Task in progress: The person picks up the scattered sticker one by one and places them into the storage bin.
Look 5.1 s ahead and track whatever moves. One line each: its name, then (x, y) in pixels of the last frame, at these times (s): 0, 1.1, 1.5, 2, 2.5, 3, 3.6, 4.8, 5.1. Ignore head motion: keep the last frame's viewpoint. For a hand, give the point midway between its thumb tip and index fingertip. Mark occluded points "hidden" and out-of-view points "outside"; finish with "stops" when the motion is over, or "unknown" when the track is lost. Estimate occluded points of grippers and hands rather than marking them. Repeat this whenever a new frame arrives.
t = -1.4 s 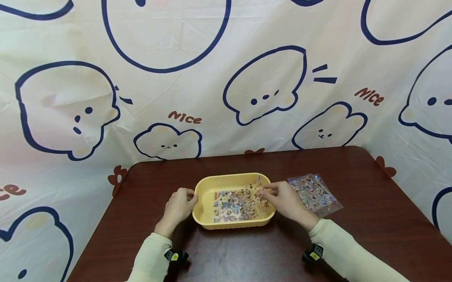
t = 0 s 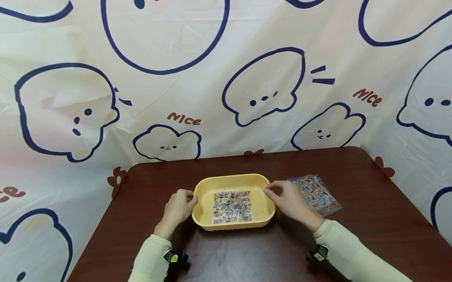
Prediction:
right hand: (261, 190) (269, 188) (273, 187) (279, 188) (285, 188) (290, 189) (295, 189) (307, 190) (311, 191)

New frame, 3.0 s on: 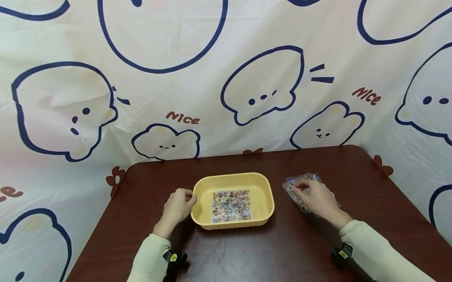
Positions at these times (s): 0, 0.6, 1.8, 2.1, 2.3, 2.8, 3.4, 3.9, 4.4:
right hand: (289, 188) (294, 187) (306, 189) (310, 190) (312, 191) (316, 197) (316, 195) (316, 197) (321, 195)

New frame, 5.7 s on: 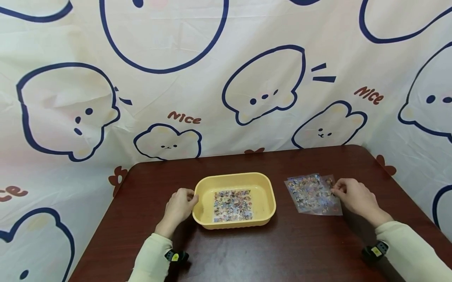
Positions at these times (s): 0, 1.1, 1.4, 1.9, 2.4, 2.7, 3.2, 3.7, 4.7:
clear cartoon sticker sheet: (318, 195) (315, 191) (314, 189) (313, 185) (311, 183) (308, 182) (303, 183) (298, 185) (284, 189)
right hand: (328, 192) (326, 188) (325, 186) (325, 183) (323, 180) (321, 179) (316, 179) (309, 181) (295, 185)

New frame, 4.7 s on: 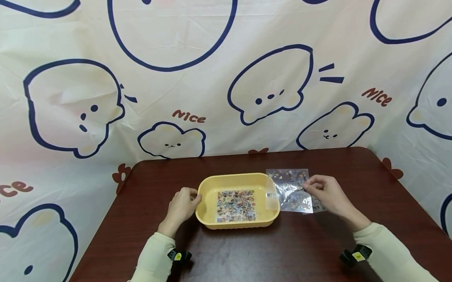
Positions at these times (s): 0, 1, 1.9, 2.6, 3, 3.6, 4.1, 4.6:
clear cartoon sticker sheet: (289, 190) (272, 194) (261, 196) (255, 198) (251, 200) (248, 201) stops
right hand: (299, 187) (282, 189) (271, 191) (265, 192) (262, 193) (258, 194) stops

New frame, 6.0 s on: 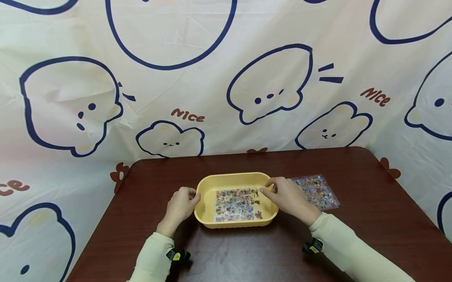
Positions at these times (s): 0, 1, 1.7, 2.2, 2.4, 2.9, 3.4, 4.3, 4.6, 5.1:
right hand: (258, 189) (262, 188) (266, 186) (269, 185) (271, 184) (277, 184) (284, 185) (294, 187) (297, 187) (303, 189)

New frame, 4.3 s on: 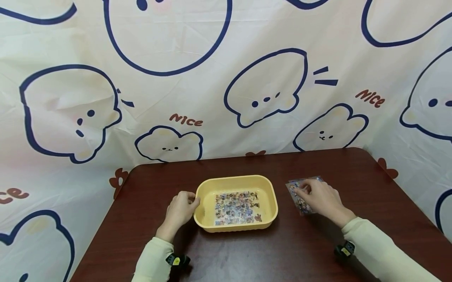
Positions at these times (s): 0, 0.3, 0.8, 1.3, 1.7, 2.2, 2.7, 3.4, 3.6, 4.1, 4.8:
right hand: (293, 189) (296, 189) (301, 191) (306, 194) (310, 194) (316, 195) (319, 199) stops

